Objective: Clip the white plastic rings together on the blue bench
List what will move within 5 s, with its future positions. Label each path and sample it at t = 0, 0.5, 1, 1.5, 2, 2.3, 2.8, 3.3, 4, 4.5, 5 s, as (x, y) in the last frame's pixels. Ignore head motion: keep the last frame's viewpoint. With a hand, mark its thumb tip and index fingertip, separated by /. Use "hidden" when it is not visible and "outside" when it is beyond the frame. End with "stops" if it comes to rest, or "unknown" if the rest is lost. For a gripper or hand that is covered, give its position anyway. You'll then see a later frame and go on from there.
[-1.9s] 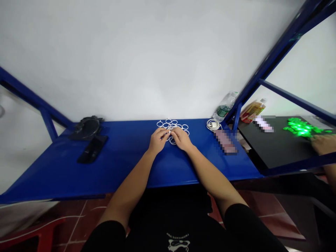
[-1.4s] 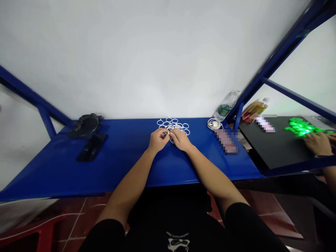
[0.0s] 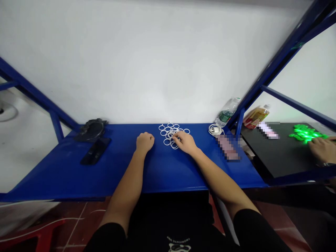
white plastic ring: (167, 142) (167, 143) (167, 145) (170, 141) (172, 142) (174, 144) (157, 131) (155, 136) (152, 143) stops
white plastic ring: hidden hidden hidden hidden hidden hidden hidden (183, 135) (177, 139) (173, 141) (159, 133)
left hand: (152, 138)/(154, 140) (167, 143)/(167, 140) (164, 142)/(165, 142) (168, 139)/(169, 138) (171, 141)/(171, 144) (173, 143)/(174, 145) (159, 134)/(159, 136) (159, 140)/(162, 135) (173, 142)/(172, 139) (170, 140)/(173, 141) (158, 134)/(160, 133)
right hand: (174, 138)/(173, 139) (169, 149)/(168, 149) (170, 146)/(169, 143) (173, 141)/(169, 138) (176, 142)/(171, 141) (178, 142)/(174, 144) (177, 140)/(172, 136) (183, 135)/(180, 132) (178, 140)/(176, 138) (175, 141)/(172, 139) (182, 138)/(177, 133)

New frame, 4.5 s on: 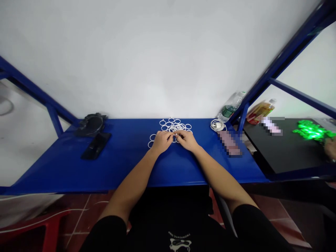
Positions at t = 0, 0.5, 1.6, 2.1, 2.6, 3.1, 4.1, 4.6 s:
white plastic ring: (175, 136) (160, 127) (155, 136) stops
white plastic ring: hidden (182, 129) (176, 136) (155, 125) (155, 132) (158, 131) stops
white plastic ring: hidden hidden hidden (179, 136) (174, 141) (174, 141) (176, 138) (175, 138)
left hand: (172, 135)/(174, 136) (159, 129)/(161, 128) (176, 137)/(177, 139) (157, 128)/(157, 127) (158, 133)/(156, 133) (173, 140)/(174, 138) (176, 137)/(175, 139) (174, 137)/(175, 135)
right hand: (177, 136)/(173, 134) (184, 133)/(178, 128) (179, 138)/(177, 137) (181, 135)/(176, 133) (176, 143)/(170, 141) (177, 141)/(175, 138) (179, 138)/(176, 139) (179, 137)/(173, 133)

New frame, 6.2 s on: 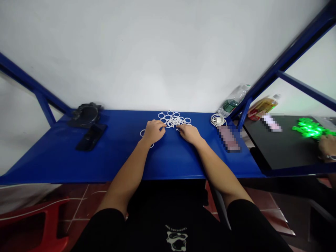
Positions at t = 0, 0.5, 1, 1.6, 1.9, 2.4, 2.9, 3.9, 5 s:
white plastic ring: (178, 127) (174, 128) (171, 135) (168, 135) (163, 135) (155, 131) hidden hidden hidden
white plastic ring: hidden hidden hidden hidden hidden (184, 128) (176, 131) (177, 133) hidden
left hand: (163, 128)/(166, 128) (171, 129)/(174, 127) (168, 133)/(167, 134) (165, 130)/(165, 132) (161, 130)/(161, 133) (153, 129)/(157, 125) (172, 130)/(174, 123) (158, 125)/(165, 121) (162, 129)/(166, 124)
right hand: (181, 130)/(176, 127) (176, 128)/(179, 127) (171, 133)/(174, 132) (173, 136)/(170, 129) (189, 128)/(185, 125) (185, 131)/(181, 128) (177, 130)/(176, 129) (181, 130)/(177, 133) (185, 129)/(183, 124)

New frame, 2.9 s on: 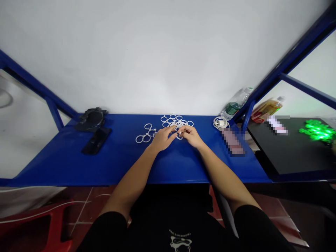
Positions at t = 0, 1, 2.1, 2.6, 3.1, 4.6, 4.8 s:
white plastic ring: hidden hidden (188, 126) (177, 136) (178, 135) hidden hidden
white plastic ring: hidden hidden hidden hidden hidden (192, 123) (181, 130)
left hand: (175, 133)/(177, 126) (161, 128)/(168, 125) (165, 132)/(169, 127) (178, 135)/(176, 136) (179, 137)/(177, 139) (172, 136)/(168, 138) (176, 135)/(176, 129)
right hand: (180, 133)/(179, 132) (184, 133)/(180, 136) (188, 133)/(185, 127) (178, 135)/(176, 134) (181, 137)/(178, 138) (191, 123)/(188, 122) (182, 130)/(179, 130)

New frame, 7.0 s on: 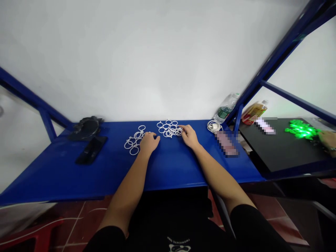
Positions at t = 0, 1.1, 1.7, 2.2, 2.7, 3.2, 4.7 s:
white plastic ring: (181, 130) (173, 141) (149, 134) (152, 136) stops
white plastic ring: hidden hidden hidden (179, 132) (174, 138) (174, 143) (173, 143)
left hand: (159, 136)/(156, 136) (171, 138)/(171, 140) (155, 132)/(151, 134) (172, 140)/(173, 133) (172, 136)/(172, 139) (173, 140)/(172, 144) (173, 140)/(172, 143)
right hand: (183, 131)/(178, 126) (177, 139)/(175, 138) (181, 134)/(177, 130) (181, 133)/(179, 133) (173, 138)/(173, 137) (176, 140)/(173, 139) (176, 140)/(172, 139)

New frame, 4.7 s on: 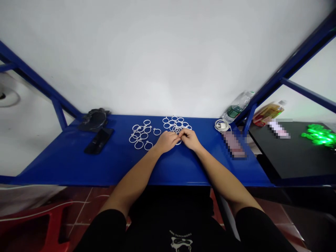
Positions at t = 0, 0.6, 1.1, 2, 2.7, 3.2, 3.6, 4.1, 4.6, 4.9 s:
white plastic ring: hidden hidden hidden hidden hidden (185, 130) (183, 131) (185, 128) (178, 138) (179, 139)
left hand: (179, 138)/(177, 141) (159, 124)/(156, 125) (172, 131)/(166, 124) (175, 133)/(176, 135) (177, 135)/(176, 137) (159, 123)/(153, 128) (173, 134)/(172, 133) (178, 139)/(178, 133) (177, 136)/(177, 136) (178, 135)/(176, 140)
right hand: (182, 137)/(178, 137) (186, 132)/(181, 127) (183, 135)/(177, 131) (179, 133)/(177, 134) (182, 135)/(180, 136) (189, 130)/(185, 126) (183, 135)/(179, 132) (185, 132)/(184, 128) (177, 135)/(176, 132) (180, 136)/(177, 135)

